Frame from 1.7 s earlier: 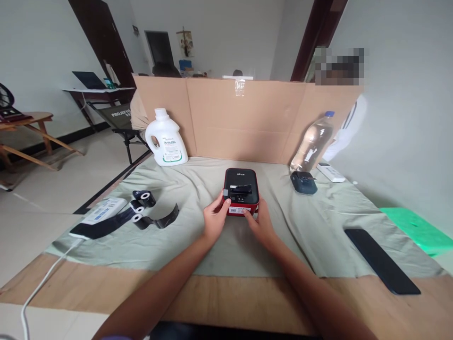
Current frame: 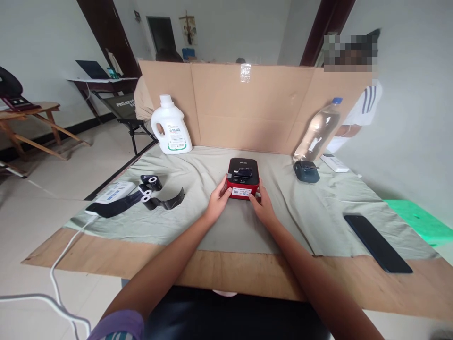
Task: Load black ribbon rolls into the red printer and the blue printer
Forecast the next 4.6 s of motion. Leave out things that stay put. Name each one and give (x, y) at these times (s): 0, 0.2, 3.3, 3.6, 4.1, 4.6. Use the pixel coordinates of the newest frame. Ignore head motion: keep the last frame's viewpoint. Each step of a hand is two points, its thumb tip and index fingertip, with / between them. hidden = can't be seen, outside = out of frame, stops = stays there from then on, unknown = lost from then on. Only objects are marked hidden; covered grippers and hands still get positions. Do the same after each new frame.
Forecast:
left hand: (233, 188)/(229, 173) (234, 191)/(229, 175) (231, 176)/(233, 164) stops
right hand: (251, 194)/(257, 178) (251, 198)/(258, 180) (261, 160)/(262, 153) (254, 167)/(253, 162) (255, 167)/(252, 162) unknown

